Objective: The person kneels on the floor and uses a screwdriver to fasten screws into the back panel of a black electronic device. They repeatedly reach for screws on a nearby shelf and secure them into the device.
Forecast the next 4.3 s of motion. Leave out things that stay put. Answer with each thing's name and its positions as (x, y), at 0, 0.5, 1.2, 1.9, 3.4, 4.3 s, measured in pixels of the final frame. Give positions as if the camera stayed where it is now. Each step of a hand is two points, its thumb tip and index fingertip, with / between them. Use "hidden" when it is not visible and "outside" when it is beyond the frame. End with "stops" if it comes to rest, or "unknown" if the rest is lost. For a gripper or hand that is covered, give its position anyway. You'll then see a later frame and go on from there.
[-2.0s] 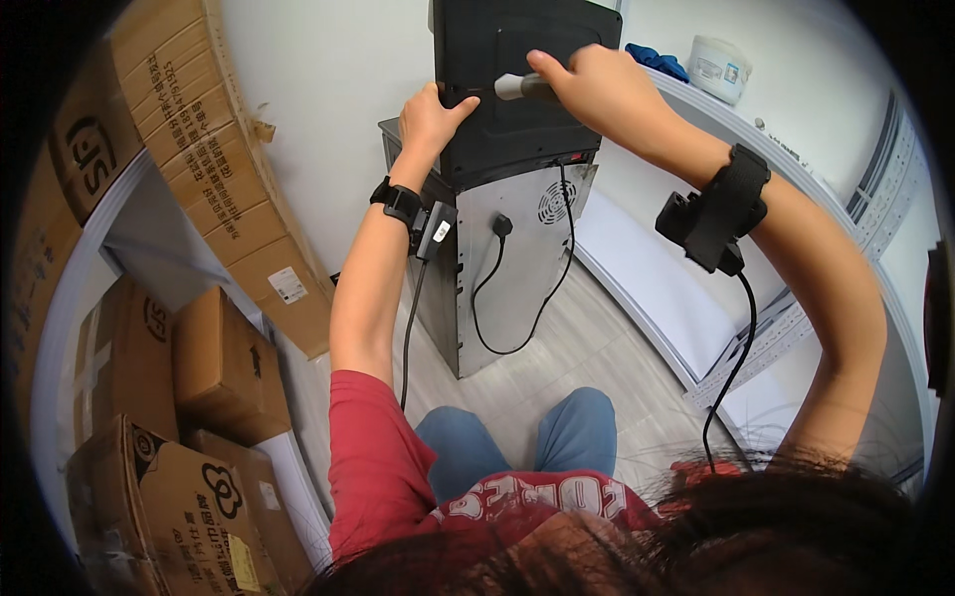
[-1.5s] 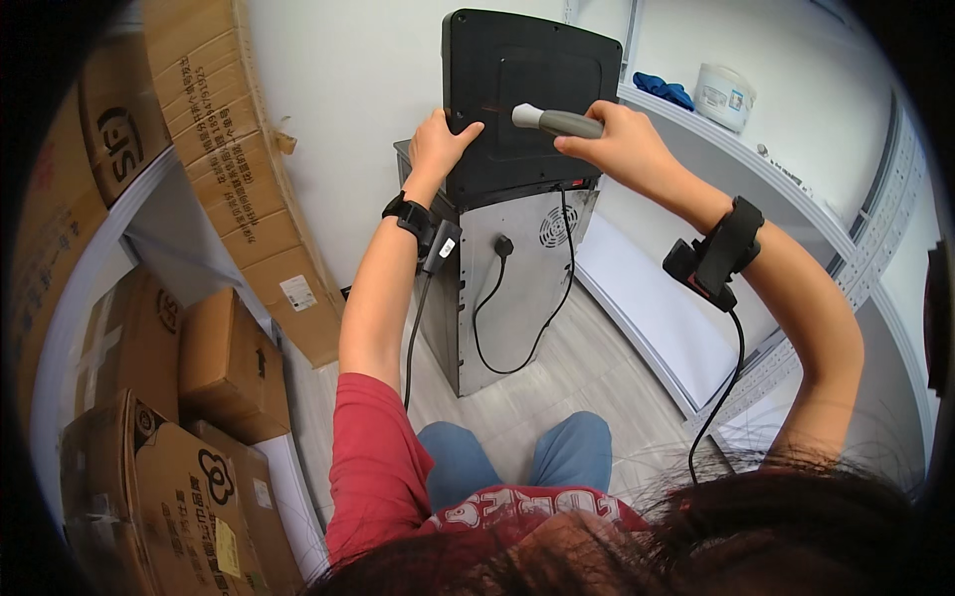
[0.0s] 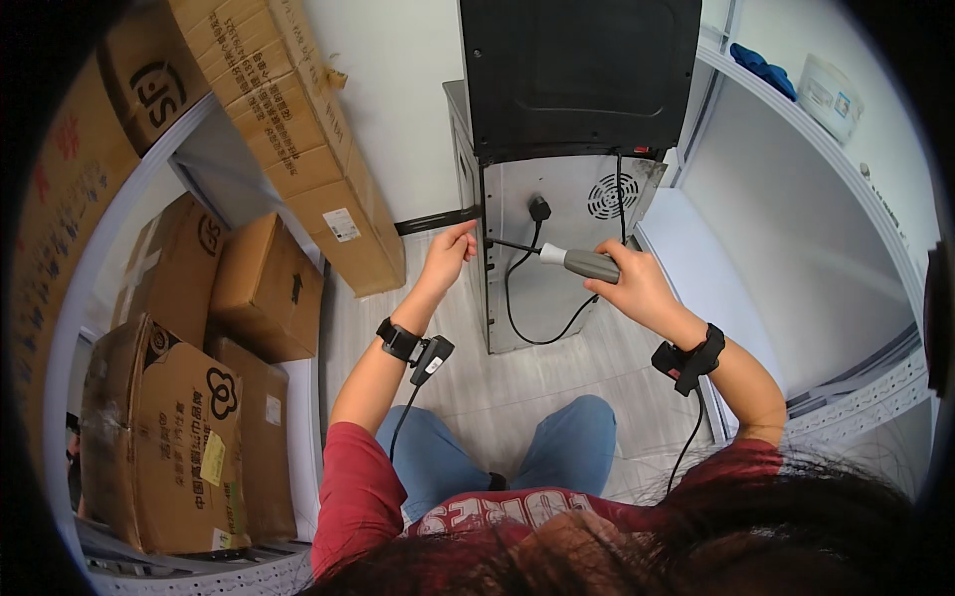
screwdriver with gray and white handle: (563, 258) (562, 258) (565, 258) (570, 238) (533, 166) (518, 168)
left hand: (466, 234)/(475, 223) (472, 221)/(478, 220) (475, 219)/(480, 219) (479, 188)/(483, 187) (504, 144)/(479, 124) (511, 143)/(483, 122)
right hand: (590, 283)/(600, 260) (586, 285)/(597, 261) (589, 289)/(601, 264) (593, 273)/(602, 248) (568, 201)/(562, 171) (544, 204)/(554, 177)

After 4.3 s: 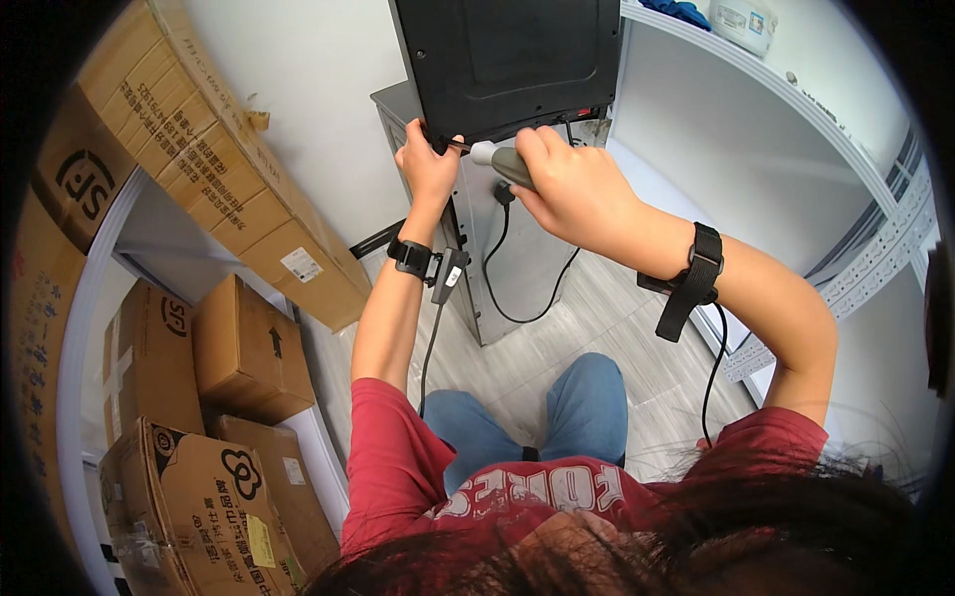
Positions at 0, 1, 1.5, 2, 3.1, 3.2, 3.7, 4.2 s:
right hand: (525, 183)/(530, 155) (539, 184)/(542, 154) (534, 168)/(549, 142) (541, 172)/(560, 129) (510, 166)/(560, 184) (508, 175)/(558, 181) (521, 175)/(521, 139) (531, 162)/(534, 139)

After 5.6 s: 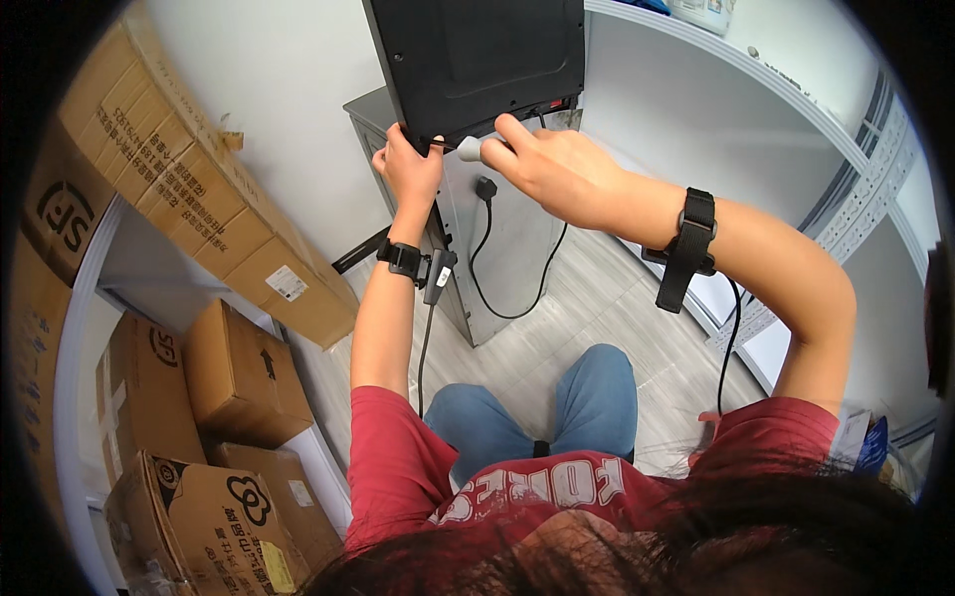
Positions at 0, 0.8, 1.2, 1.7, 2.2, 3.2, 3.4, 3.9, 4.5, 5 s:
screwdriver with gray and white handle: (475, 149) (483, 138) (482, 133) (481, 135) (485, 131) (492, 147) (499, 144) (515, 152) (536, 167) (540, 168)
left hand: (437, 139)/(405, 126) (439, 139)/(404, 123) (436, 140)/(403, 126) (435, 141)/(405, 126) (421, 143)/(403, 125) (428, 143)/(403, 126) (431, 144)/(405, 126) (430, 149)/(401, 126) (432, 158)/(422, 155) (435, 155)/(429, 153)
right hand: (523, 174)/(508, 152) (518, 160)/(526, 131) (518, 150)/(541, 125) (501, 148)/(529, 131) (530, 145)/(524, 117) (510, 160)/(558, 168) (519, 155)/(565, 163) (547, 166)/(577, 171) (574, 182)/(592, 183) (577, 182)/(594, 184)

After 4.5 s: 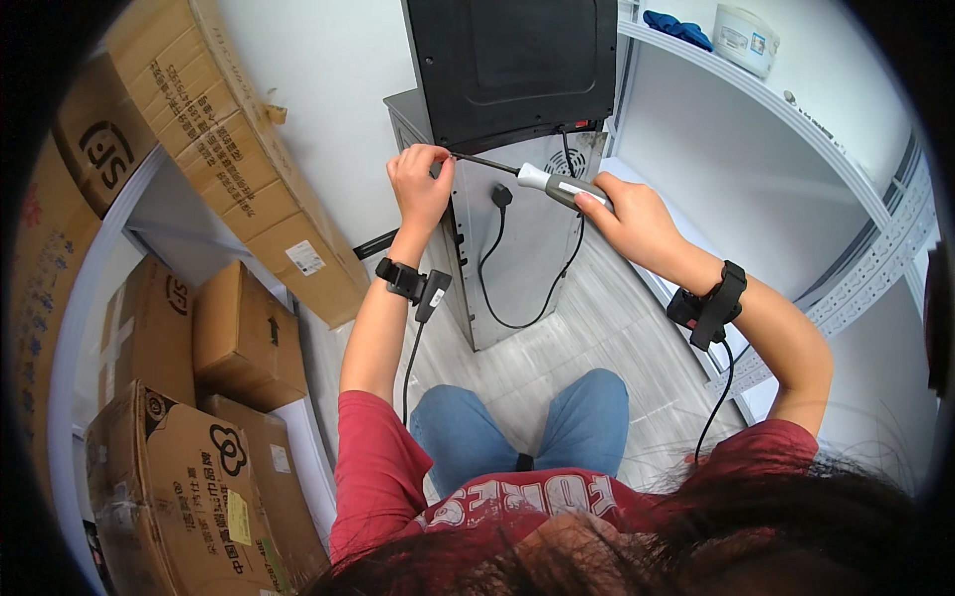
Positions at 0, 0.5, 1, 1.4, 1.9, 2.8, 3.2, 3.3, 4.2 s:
screwdriver with gray and white handle: (543, 180) (547, 181) (551, 182) (547, 184) (547, 180) (517, 164) (487, 162) (482, 163) (506, 163)
left hand: (452, 160)/(444, 156) (456, 158)/(450, 155) (458, 158)/(455, 155) (461, 163)/(461, 162) (456, 166)/(432, 132) (458, 148)/(425, 124) (459, 148)/(424, 122) (456, 149)/(422, 121) (500, 161)/(501, 145)
right hand: (575, 198)/(597, 203) (579, 198)/(599, 203) (583, 199)/(605, 207) (575, 200)/(602, 206) (577, 201)/(594, 197) (542, 192)/(567, 181) (510, 193)/(517, 174) (499, 193)/(511, 173) (511, 181)/(507, 158)

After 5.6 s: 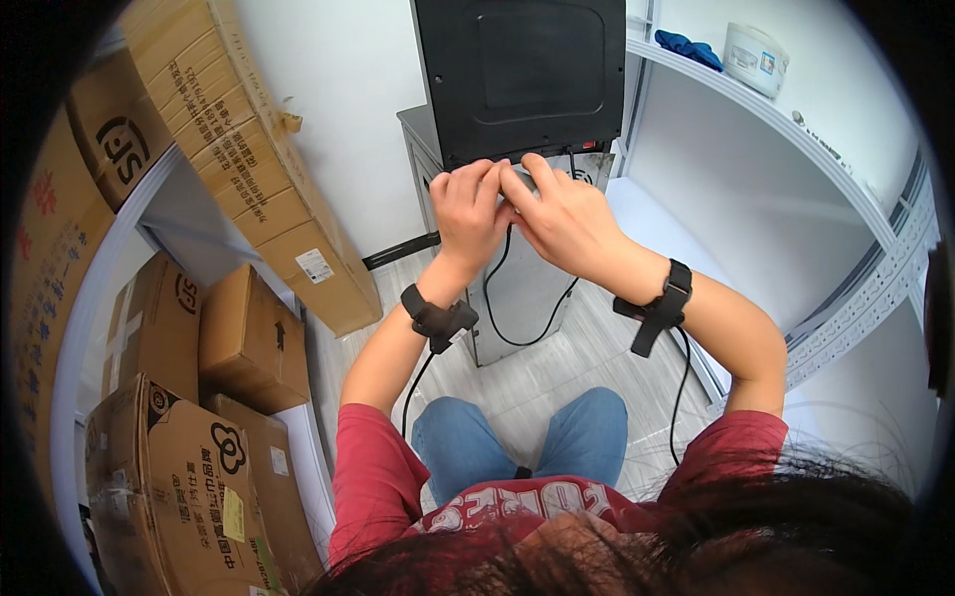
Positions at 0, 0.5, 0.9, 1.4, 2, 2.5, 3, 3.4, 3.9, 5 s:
screwdriver with gray and white handle: (518, 174) (517, 194) (521, 189) (528, 194) (524, 197) (503, 176) (492, 168) (490, 160) (480, 158) (494, 183)
left hand: (502, 194)/(504, 163) (521, 212)/(517, 186) (517, 208)/(519, 180) (529, 208)/(529, 182) (534, 219)/(533, 190) (464, 181)/(428, 149) (454, 161)/(437, 139) (467, 161)/(439, 140) (472, 154)/(445, 141) (477, 155)/(447, 141)
right hand: (511, 214)/(515, 175) (518, 227)/(543, 205) (527, 221)/(543, 192) (529, 216)/(561, 209) (534, 224)/(569, 225) (532, 211)/(546, 182) (510, 193)/(538, 176) (501, 168)/(549, 170) (543, 173)/(496, 141) (501, 203)/(527, 194)

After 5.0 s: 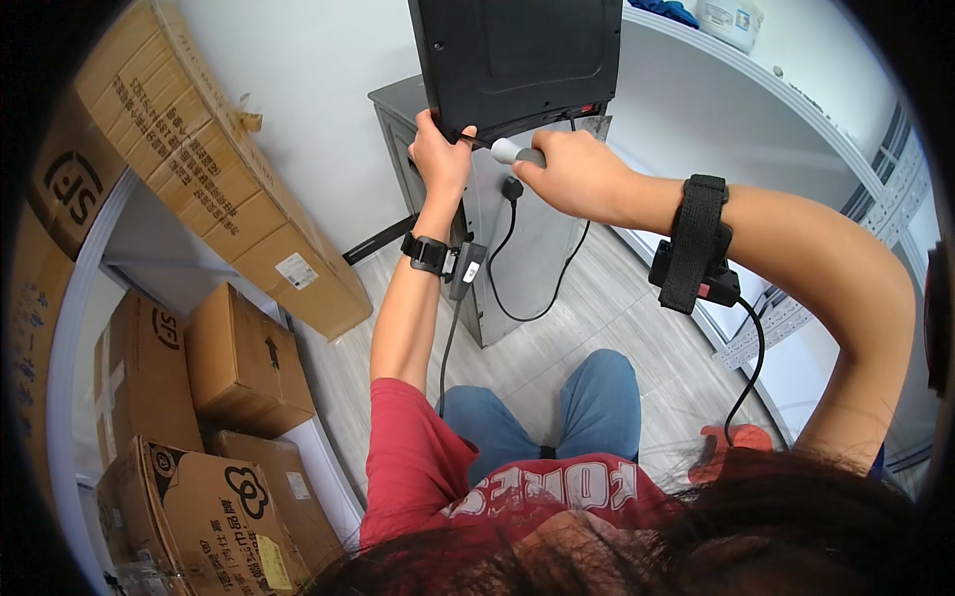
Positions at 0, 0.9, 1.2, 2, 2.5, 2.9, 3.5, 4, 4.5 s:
screwdriver with gray and white handle: (512, 153) (507, 143) (517, 139) (522, 148) (553, 155) (581, 164) (738, 80) (877, 175) (879, 185)
left hand: (473, 126)/(437, 114) (470, 125)/(436, 114) (469, 126)/(435, 114) (459, 135)/(431, 115) (457, 136)/(426, 113) (463, 166)/(475, 137) outside (821, 74)/(830, 76) (837, 100)/(844, 101)
right hand: (525, 174)/(547, 162) (555, 167)/(541, 145) (543, 164)/(572, 140) (539, 157)/(573, 160) (576, 186)/(600, 173) (614, 187)/(615, 170) (780, 116)/(756, 93) (886, 193)/(879, 188) (886, 200)/(883, 198)

